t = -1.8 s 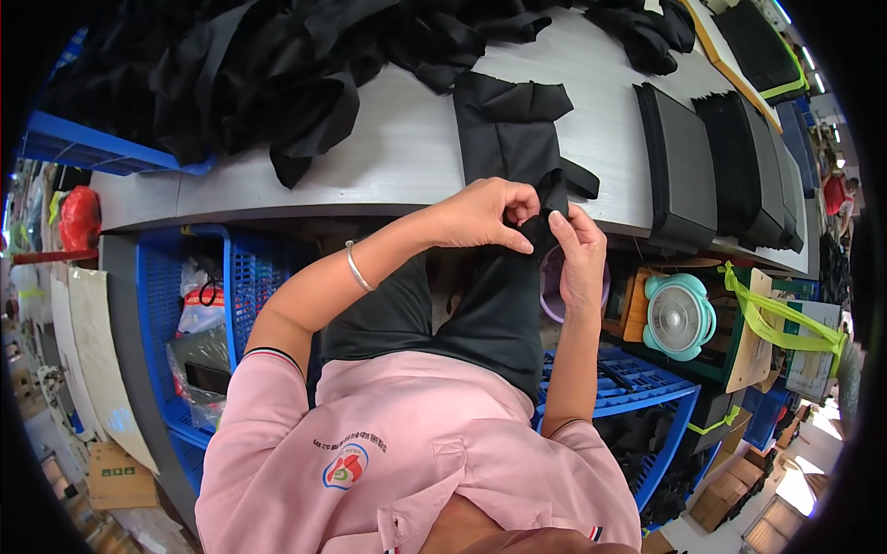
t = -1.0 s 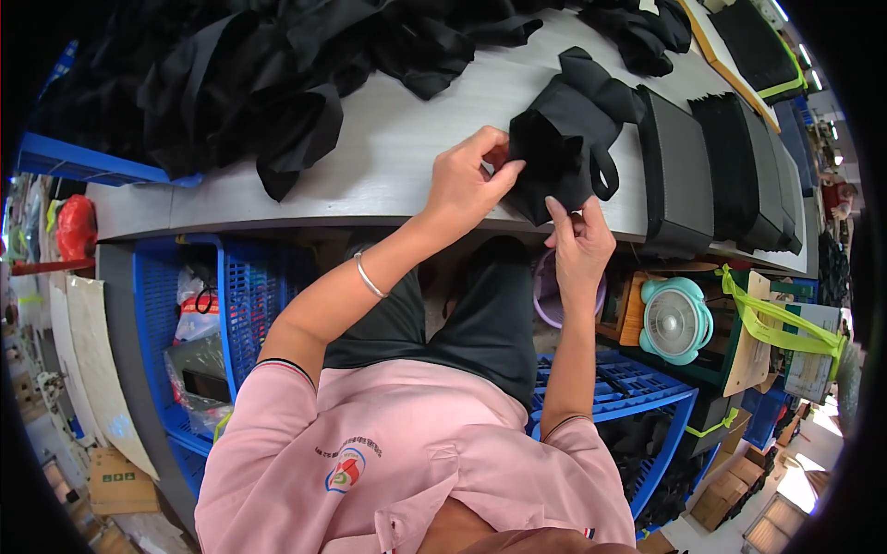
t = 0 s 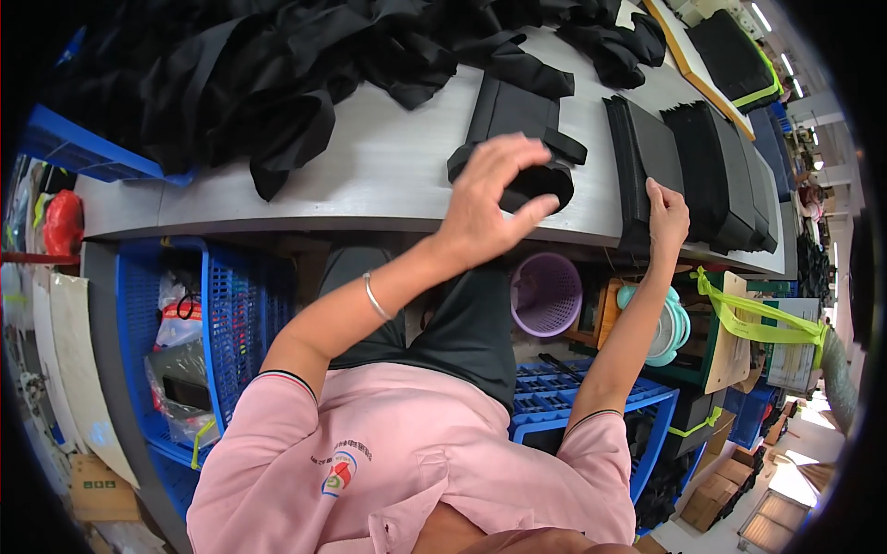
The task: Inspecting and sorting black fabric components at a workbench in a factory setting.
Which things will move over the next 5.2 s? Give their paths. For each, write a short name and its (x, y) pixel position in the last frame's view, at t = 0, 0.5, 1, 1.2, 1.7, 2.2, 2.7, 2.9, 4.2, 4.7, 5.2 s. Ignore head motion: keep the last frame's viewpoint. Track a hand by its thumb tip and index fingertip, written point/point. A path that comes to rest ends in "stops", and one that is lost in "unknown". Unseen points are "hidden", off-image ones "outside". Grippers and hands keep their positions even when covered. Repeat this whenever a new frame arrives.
black fabric pouch with loop: (516, 127) (516, 127) (516, 127) (516, 127) (520, 115) (551, 143) (544, 184) (565, 193) (553, 206) (556, 190) (549, 182)
black folded stiffener panel: (649, 166) (537, 256) (487, 281) (523, 285) (511, 258) (528, 272) hidden hidden hidden hidden hidden
left hand: (544, 201)/(543, 157) (510, 277)/(547, 246) (514, 284)/(525, 261) (530, 302)/(532, 279) (471, 170)/(478, 144) (531, 236)/(556, 232) (508, 303)/(544, 259) (489, 304)/(510, 244) (494, 290)/(528, 255) (457, 252)/(469, 217) (473, 259)/(486, 264)
right hand: (648, 182)/(655, 186) (509, 329)/(512, 322) (515, 336)/(525, 329) (508, 335)/(522, 302) (517, 300)/(536, 261) (535, 258)/(549, 225) (540, 237)/(533, 215) (572, 232)/(555, 204) (561, 250)/(540, 225) (535, 233)/(541, 214) (481, 246)/(485, 240)

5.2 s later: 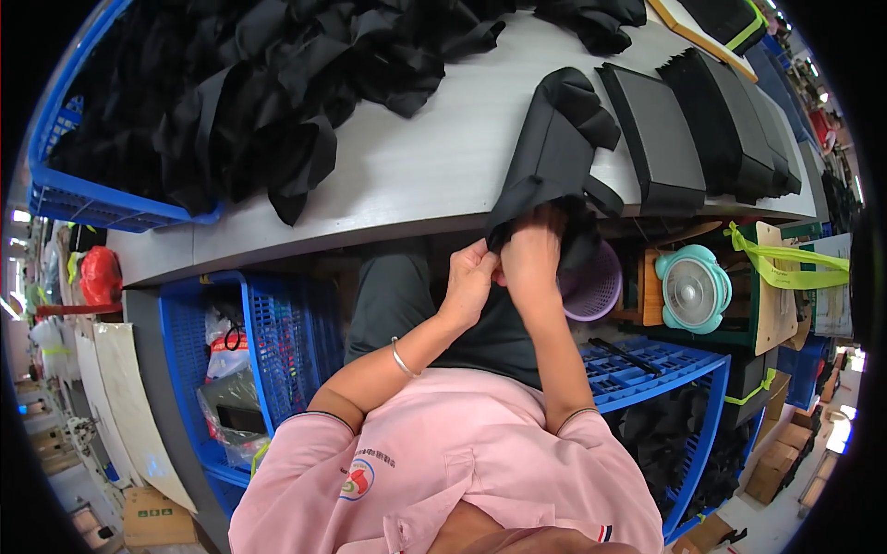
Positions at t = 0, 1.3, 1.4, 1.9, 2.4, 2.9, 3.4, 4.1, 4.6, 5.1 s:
black fabric pouch with loop: (554, 159) (490, 194) (525, 211) (668, 336) hidden hidden hidden hidden hidden hidden
black fabric pouch with loop: hidden hidden hidden hidden hidden (389, 83) (389, 83) (489, 163) (495, 148) (512, 128)
left hand: (498, 249)/(512, 252) (487, 174)/(479, 151) (490, 181)/(494, 138) (432, 163)/(428, 134) (427, 179)/(429, 160) (456, 192)/(455, 171) (463, 156)/(448, 118) (483, 190)/(462, 146) (482, 164)/(489, 148) (496, 143)/(515, 126)
right hand: (504, 235)/(508, 228) (526, 288)/(549, 268) (538, 282)/(585, 264) (637, 375)/(641, 369) (649, 503)/(644, 505) (556, 254)/(558, 243) (497, 251)/(498, 229) (530, 223)/(530, 209) (496, 217)/(490, 199) (530, 184)/(528, 167)

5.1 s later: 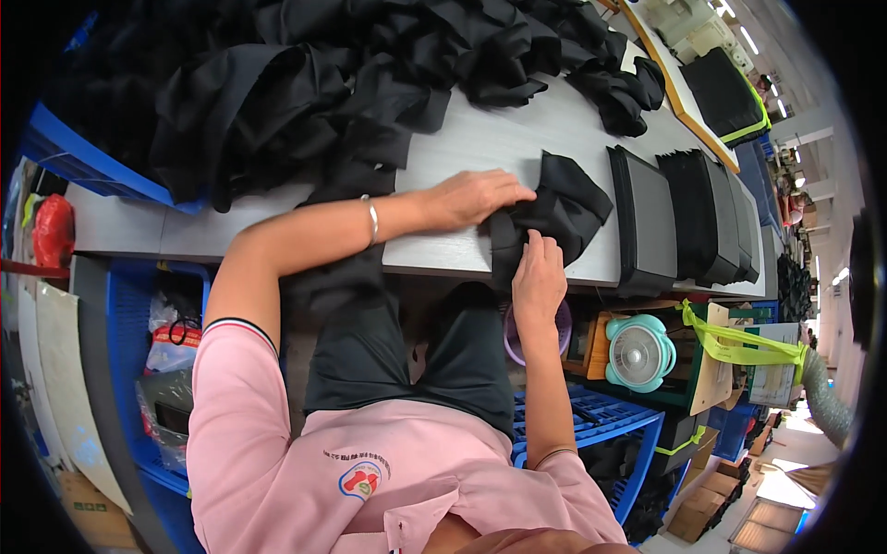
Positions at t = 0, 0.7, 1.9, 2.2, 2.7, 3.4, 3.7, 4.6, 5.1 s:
black fabric pouch with loop: (554, 215) (591, 235) (557, 365) (569, 395) (604, 349) (541, 356) (553, 354) (577, 415) (585, 352)
left hand: (509, 205)/(534, 195) (565, 210)/(580, 201) (550, 392)/(560, 365) (541, 297)/(537, 291) (559, 408)/(581, 372) (540, 208)/(536, 219) (550, 244)/(548, 260) (533, 373)/(535, 375) (559, 346)/(563, 329)
right hand: (529, 249)/(531, 234) (530, 258)/(532, 235) (569, 254)/(556, 227) (576, 273)/(558, 253) (599, 291)/(588, 271) (480, 390)/(482, 374) (549, 384)/(571, 362) (534, 307)/(528, 320) (491, 339)/(468, 346)

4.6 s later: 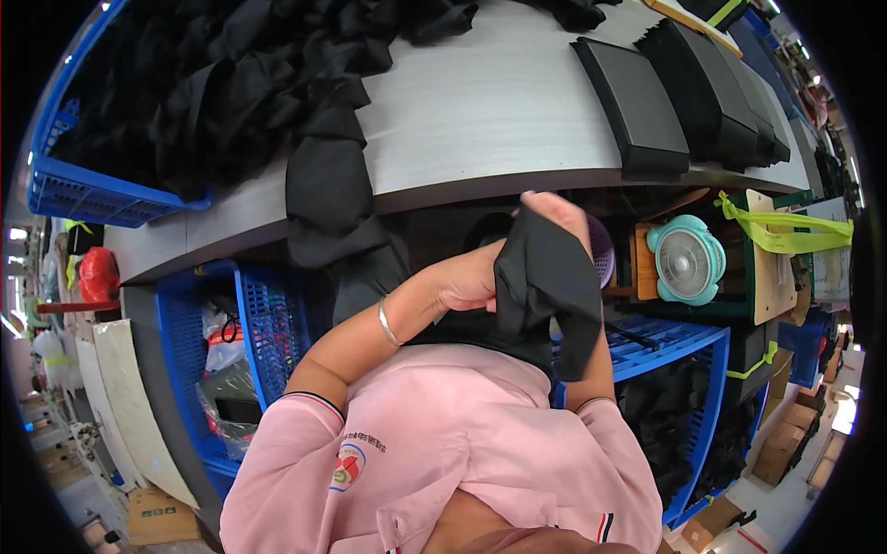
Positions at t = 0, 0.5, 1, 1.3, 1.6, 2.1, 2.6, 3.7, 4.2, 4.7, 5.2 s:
black fabric pouch with loop: (549, 284) (555, 220) (451, 248) (483, 249) (478, 257) (507, 218) (521, 229) (534, 233) (525, 179) (493, 120) (508, 118)
left hand: (534, 274)/(537, 275) (559, 240)/(567, 226) (488, 146)/(500, 135) (528, 203)/(531, 175) (533, 210)/(544, 181) (518, 250)/(526, 217) (510, 222)/(535, 205) (494, 227)/(524, 228) (475, 189)/(503, 190) (440, 154)/(418, 135) (485, 153)/(502, 142)
right hand: (522, 205)/(520, 219) (495, 254)/(474, 266) (534, 259)/(535, 255) (530, 256)/(561, 244) (563, 251)/(559, 247) (604, 223)/(629, 196) (609, 219)/(612, 208) (613, 238)/(608, 225) (638, 191)/(632, 195) (565, 173)/(568, 158) (537, 161)/(540, 148)

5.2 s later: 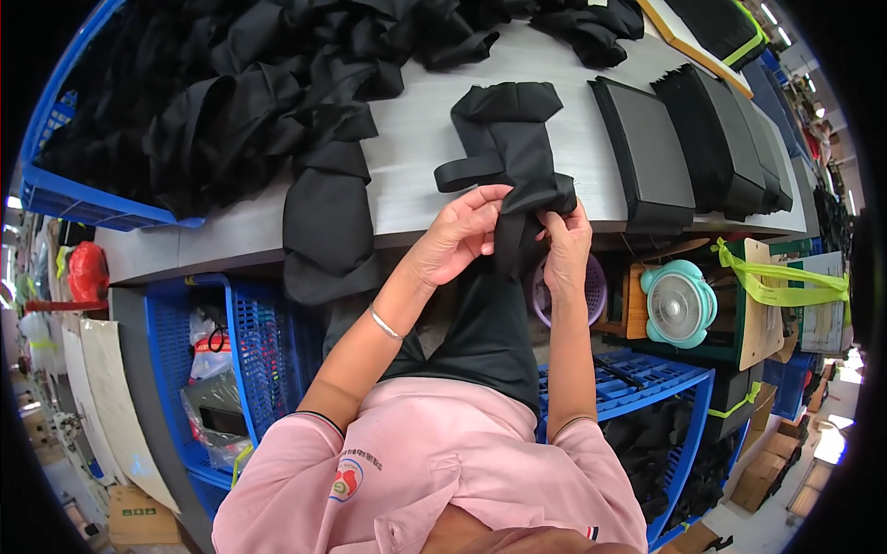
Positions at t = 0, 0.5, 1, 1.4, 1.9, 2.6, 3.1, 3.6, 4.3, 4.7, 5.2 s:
black fabric pouch with loop: (518, 166) (510, 171) (507, 178) (527, 166) (540, 195) (533, 196) (546, 184) (535, 169) (524, 155) stops
black folded stiffener panel: (646, 154) (646, 154) (646, 154) (646, 154) (646, 154) (646, 154) (646, 154) (644, 148) (645, 158) (517, 282) (575, 276)
left hand: (492, 207)/(510, 192) (516, 229)/(527, 212) (492, 217)/(493, 203) (460, 198)/(463, 193) (524, 240)/(543, 219) (523, 247)/(537, 233) (529, 242)/(551, 207) (530, 168)/(523, 130) (563, 268)/(577, 235) (501, 275)/(556, 250) (538, 288)/(538, 261)
right hand: (542, 210)/(547, 195) (556, 209)/(552, 193) (583, 208)/(553, 190) (572, 214)/(574, 204) (538, 274)/(517, 254) (581, 154)/(583, 168) (615, 126)/(626, 110) (642, 166)/(653, 159) (640, 210)/(646, 209) (541, 338)/(538, 335) (578, 331)/(585, 305)

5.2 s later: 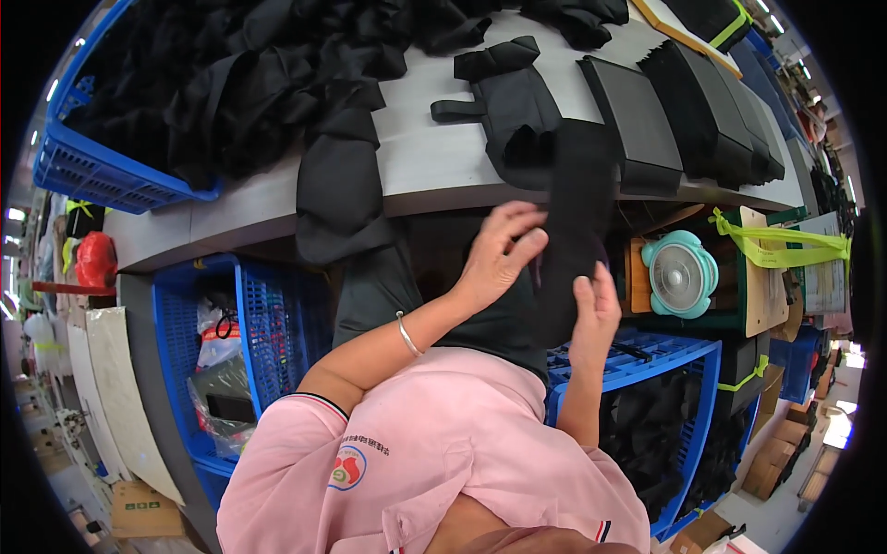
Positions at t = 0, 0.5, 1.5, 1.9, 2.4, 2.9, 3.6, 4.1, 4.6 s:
black fabric pouch with loop: (516, 111) (530, 100) (554, 148) (533, 144) (517, 148) (533, 135) (532, 148) (534, 152) (516, 154)
black folded stiffener panel: (575, 229) (554, 226) hidden hidden hidden hidden hidden hidden hidden
left hand: (540, 233)/(539, 213) (501, 160)/(515, 135) (514, 233)/(506, 170) (514, 229)/(532, 184) (506, 240)/(529, 185) (504, 230)/(503, 173) (470, 221)/(482, 210) (472, 244)/(480, 240) (468, 239)/(474, 242)
right hand: (582, 280)/(587, 258) (568, 258)/(572, 238) (569, 182)/(560, 165) (558, 192)/(547, 177) (552, 184)/(537, 178) (538, 176)/(518, 168) (497, 217)/(500, 204) (471, 228)/(476, 211) (465, 244)/(469, 225)

